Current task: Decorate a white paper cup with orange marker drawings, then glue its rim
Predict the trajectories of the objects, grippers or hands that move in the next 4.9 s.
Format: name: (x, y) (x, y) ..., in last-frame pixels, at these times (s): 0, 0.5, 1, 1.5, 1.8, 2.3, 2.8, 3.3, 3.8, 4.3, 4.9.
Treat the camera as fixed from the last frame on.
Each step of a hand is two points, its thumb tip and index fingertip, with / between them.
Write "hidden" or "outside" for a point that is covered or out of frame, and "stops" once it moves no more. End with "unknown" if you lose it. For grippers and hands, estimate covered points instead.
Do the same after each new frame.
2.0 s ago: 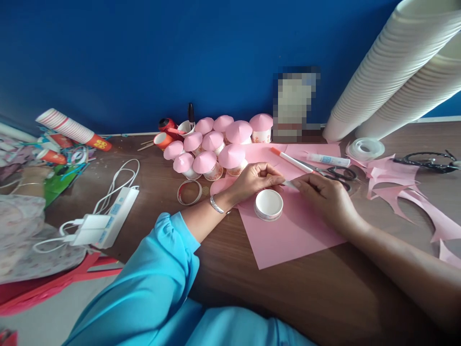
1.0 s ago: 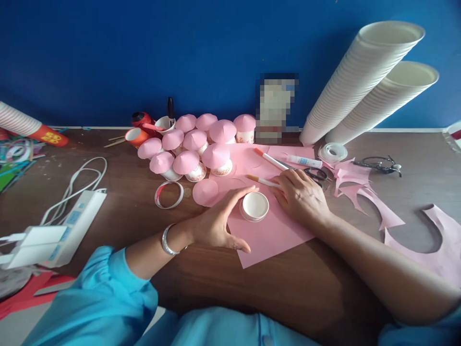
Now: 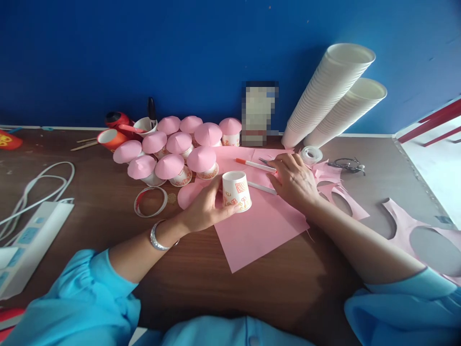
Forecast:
white marker with red-orange cap: (256, 165) (256, 167) (253, 168) (260, 171) (264, 179) (258, 193) (261, 202) (277, 201) (273, 172) (271, 181) (271, 181)
glue tube with blue label: (289, 163) (289, 163) (289, 163) (289, 163) (289, 163) (289, 163) (289, 163) (289, 163) (289, 163) (291, 157) (277, 204)
small clear glue cap: (274, 159) (274, 159) (274, 159) (274, 159) (274, 159) (274, 159) (274, 159) (274, 159) (274, 159) (265, 173) (246, 200)
left hand: (239, 206)/(238, 183) (243, 210)/(239, 182) (241, 211)/(241, 184) (240, 207)/(235, 176) (229, 206)/(222, 170) (228, 203)/(232, 195) (230, 206)/(229, 204) (228, 205)/(223, 185) (232, 199)/(229, 177) (237, 205)/(234, 179) (248, 211)/(258, 191)
right hand: (270, 172)/(267, 164) (271, 173)/(271, 171) (274, 168)/(270, 170) (280, 167)/(271, 172) (283, 168)/(274, 178) (280, 178)/(269, 184) (269, 206)/(259, 200) (275, 188)/(275, 198) (275, 176)/(272, 174) (291, 162)/(284, 155) (267, 207)/(259, 195)

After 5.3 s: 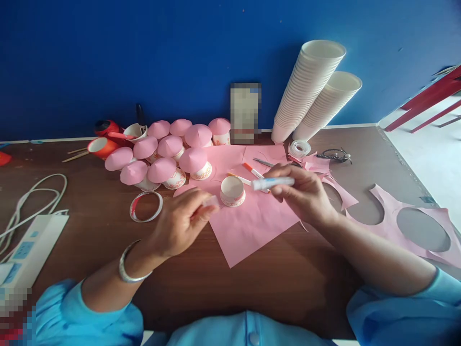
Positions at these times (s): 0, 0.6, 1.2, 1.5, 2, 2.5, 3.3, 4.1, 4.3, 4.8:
glue tube with blue label: (273, 183) (256, 184) (243, 204) (243, 212) (241, 208) (242, 198) (256, 178) (245, 196) (245, 199) (236, 197)
small clear glue cap: (212, 202) (202, 217) (206, 225) (209, 230) (214, 241) hidden hidden hidden hidden hidden
left hand: (216, 205)/(213, 207) (218, 212)/(217, 200) (233, 210)/(228, 200) (236, 219)/(230, 212) (234, 218)/(230, 210) (211, 277)/(208, 265) (228, 201)/(228, 178) (243, 204)/(233, 196) (241, 204)/(235, 198) (238, 202)/(230, 199)
right hand: (270, 187)/(265, 180) (266, 192)/(260, 183) (255, 219)/(257, 221) (257, 231)/(250, 214) (253, 224)/(244, 208) (254, 203)/(247, 200) (268, 178)/(260, 184) (259, 200)/(240, 189) (259, 197)/(237, 197) (255, 200)/(250, 203)

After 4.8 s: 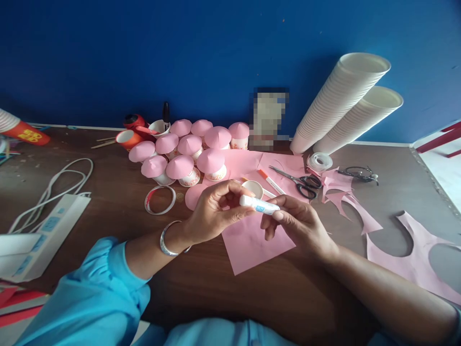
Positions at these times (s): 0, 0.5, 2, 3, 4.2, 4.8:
white paper cup with orange print: (252, 189) (252, 189) (254, 204) (256, 207) stops
glue tube with blue label: (260, 206) (261, 206) (293, 191) (288, 202) (289, 196) (290, 197)
left hand: (257, 210)/(248, 205) (257, 213)/(249, 205) (262, 212)/(260, 195) (263, 215)/(260, 200) (261, 213)/(260, 197) (260, 210)/(258, 194)
right hand: (274, 211)/(266, 212) (277, 212)/(263, 209) (298, 190)/(298, 189) (276, 204)/(276, 199) (275, 197)/(278, 196) (278, 196)/(282, 194)

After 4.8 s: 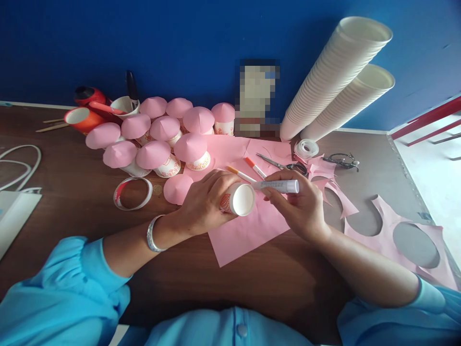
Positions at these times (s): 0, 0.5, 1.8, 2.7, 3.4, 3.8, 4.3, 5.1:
white paper cup with orange print: (238, 199) (236, 195) (234, 190) (236, 184) (232, 188) (233, 185) stops
glue tube with blue label: (277, 186) (280, 187) (277, 195) (277, 203) (275, 192) (273, 202) (269, 205) (271, 188)
left hand: (245, 201)/(243, 184) (246, 201)/(241, 181) (242, 195)/(238, 173) (237, 194)/(238, 167) (242, 193)/(237, 175) (235, 192)/(235, 167) (237, 188)/(233, 171) (235, 191)/(237, 168)
right hand: (265, 186)/(268, 184) (266, 188)/(270, 183) (261, 194)/(268, 191) (260, 205)/(268, 199) (259, 195)/(266, 189) (259, 205)/(265, 199) (256, 207)/(262, 200) (258, 188)/(262, 184)

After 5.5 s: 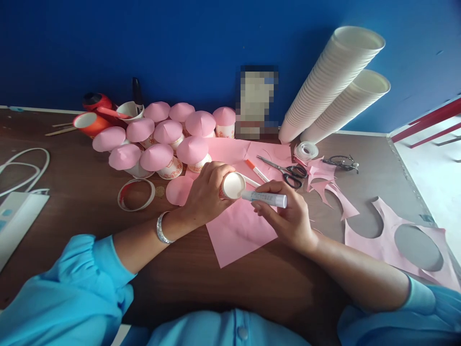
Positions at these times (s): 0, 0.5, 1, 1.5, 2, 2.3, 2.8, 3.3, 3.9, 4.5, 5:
glue tube with blue label: (265, 198) (272, 187) (270, 186) (268, 196) (268, 198) (274, 177) (262, 190) (267, 183) (258, 208) (262, 211) (262, 208)
left hand: (238, 190)/(235, 172) (232, 200)/(239, 172) (239, 197)/(241, 178) (235, 189)/(235, 176) (238, 190)/(235, 174) (240, 194)/(233, 172) (239, 193)/(240, 174) (235, 189)/(237, 173) (238, 195)/(237, 176) (235, 190)/(230, 170) (236, 190)/(233, 173)
right hand: (252, 201)/(258, 194) (261, 187)/(265, 185) (257, 186)/(263, 184) (254, 198)/(261, 195) (254, 200)/(261, 194) (274, 173)/(270, 182) (266, 181)/(262, 195) (268, 177)/(266, 189) (262, 210)/(248, 218) (259, 212)/(250, 214) (257, 209)/(253, 204)

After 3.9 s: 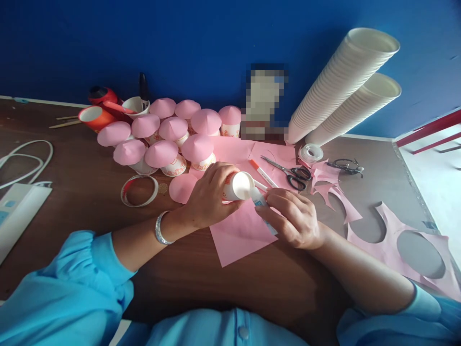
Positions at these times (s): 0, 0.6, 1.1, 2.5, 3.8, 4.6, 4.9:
glue tube with blue label: (263, 209) (267, 212) (268, 209) (275, 200) (279, 186) (282, 182) (284, 190)
left hand: (242, 194)/(242, 176) (239, 189)/(236, 169) (240, 190)/(239, 172) (243, 191)/(241, 172) (244, 194)/(246, 174) (248, 199)/(250, 178) (247, 200)/(245, 176)
right hand: (267, 211)/(253, 218) (264, 212)/(256, 214) (262, 209)/(259, 204) (264, 200)/(269, 199) (276, 183)/(274, 188) (277, 180)/(277, 181) (272, 192)/(279, 188)

